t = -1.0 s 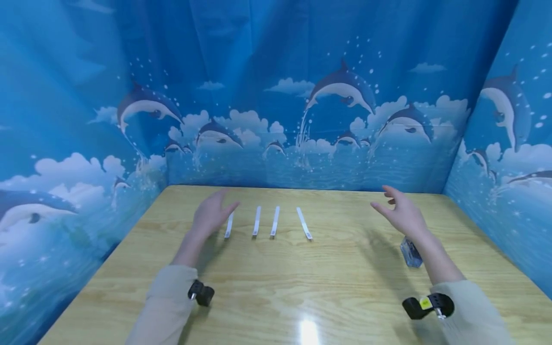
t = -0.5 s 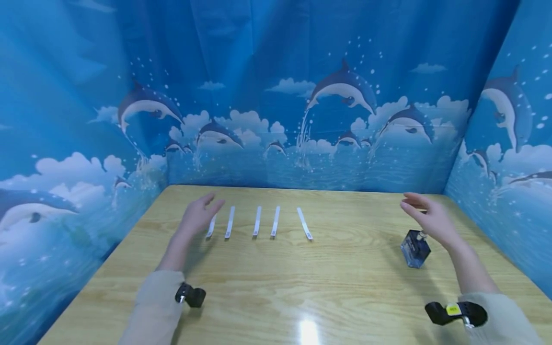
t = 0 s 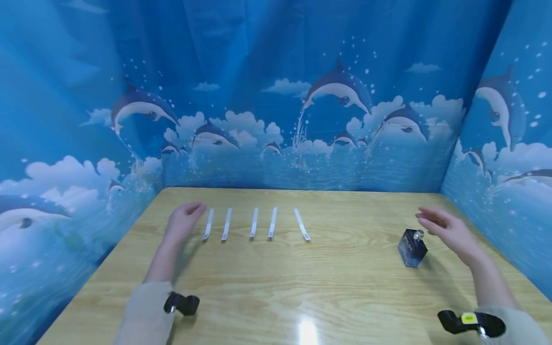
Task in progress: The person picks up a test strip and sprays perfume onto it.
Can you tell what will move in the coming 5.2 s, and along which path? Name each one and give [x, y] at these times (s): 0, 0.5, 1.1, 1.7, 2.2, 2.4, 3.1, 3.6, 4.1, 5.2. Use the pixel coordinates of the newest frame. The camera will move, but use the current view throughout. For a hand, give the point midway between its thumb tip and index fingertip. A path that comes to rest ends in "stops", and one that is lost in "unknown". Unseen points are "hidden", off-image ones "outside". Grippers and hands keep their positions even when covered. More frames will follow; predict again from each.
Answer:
white paper test strip: [209, 224] [209, 224] [209, 224] [209, 224] [210, 222] [209, 223] [206, 219] [211, 214] [222, 212] [257, 211]
dark blue perfume bottle: [412, 247] [412, 247] [410, 246] [411, 247] [411, 247] [413, 248] [414, 244] [414, 235] [408, 232] [393, 230]
left hand: [201, 204] [195, 221] [198, 232] [204, 235] [202, 237] [201, 237] [197, 233] [201, 230] [211, 227] [245, 226]
right hand: [420, 214] [416, 230] [414, 235] [413, 237] [411, 240] [410, 239] [415, 235] [416, 227] [411, 222] [388, 220]

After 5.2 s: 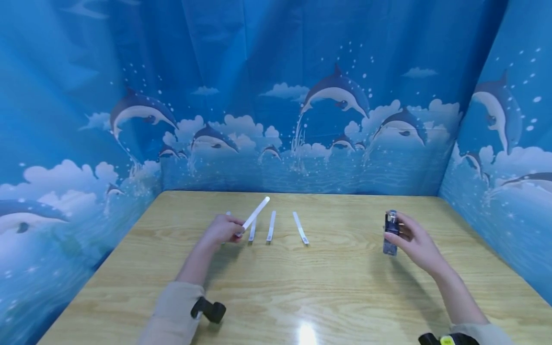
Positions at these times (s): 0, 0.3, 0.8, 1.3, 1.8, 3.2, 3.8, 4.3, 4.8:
white paper test strip: [255, 214] [263, 215] [272, 218] [285, 222] [299, 227] [311, 235] stops
dark blue perfume bottle: [391, 233] [384, 233] [373, 235] [368, 237] [358, 241] [351, 242] [350, 244] [351, 244] [354, 240]
left hand: [244, 229] [251, 230] [261, 232] [273, 235] [284, 240] [296, 248] stops
right hand: [387, 223] [380, 220] [370, 224] [361, 227] [351, 229] [341, 232] [340, 234] [340, 234] [344, 230]

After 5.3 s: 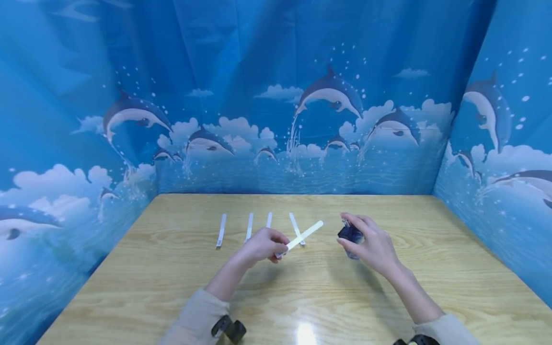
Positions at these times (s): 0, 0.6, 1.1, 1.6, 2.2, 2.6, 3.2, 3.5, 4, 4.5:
white paper test strip: [303, 237] [301, 237] [301, 238] [299, 238] [293, 234] [286, 231] [266, 227] [254, 225] [233, 224] [217, 226]
left hand: [288, 250] [287, 250] [288, 250] [287, 250] [281, 248] [276, 246] [257, 241] [246, 239] [227, 239] [212, 240]

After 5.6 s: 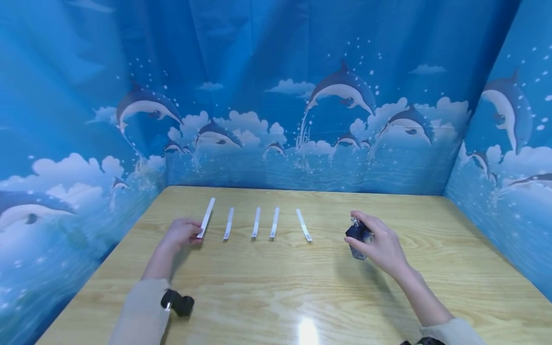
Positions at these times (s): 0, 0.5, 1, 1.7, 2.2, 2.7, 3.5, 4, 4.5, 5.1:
left hand: [201, 230] [197, 232] [197, 233] [195, 235] [188, 231] [200, 223] [219, 235] [225, 237] stops

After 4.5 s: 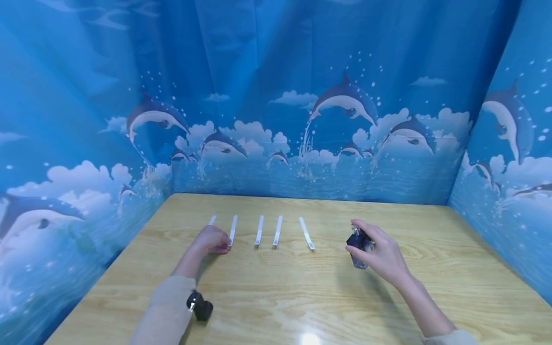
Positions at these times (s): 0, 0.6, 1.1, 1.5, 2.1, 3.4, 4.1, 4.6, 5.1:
white paper test strip: [233, 230] [232, 230] [232, 224] [241, 221] [255, 220] [291, 233] [303, 240] [307, 242] [308, 243]
left hand: [229, 242] [228, 243] [227, 238] [231, 238] [244, 238] [277, 247] [287, 253] [291, 254] [291, 256]

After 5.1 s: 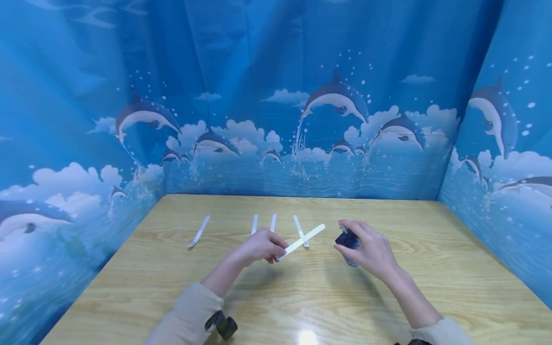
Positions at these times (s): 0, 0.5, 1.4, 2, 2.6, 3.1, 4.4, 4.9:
white paper test strip: [302, 241] [299, 239] [296, 240] [294, 241] [287, 239] [273, 235] [231, 224] [229, 229]
left hand: [286, 253] [283, 253] [281, 253] [279, 253] [272, 251] [260, 247] [224, 239] [222, 243]

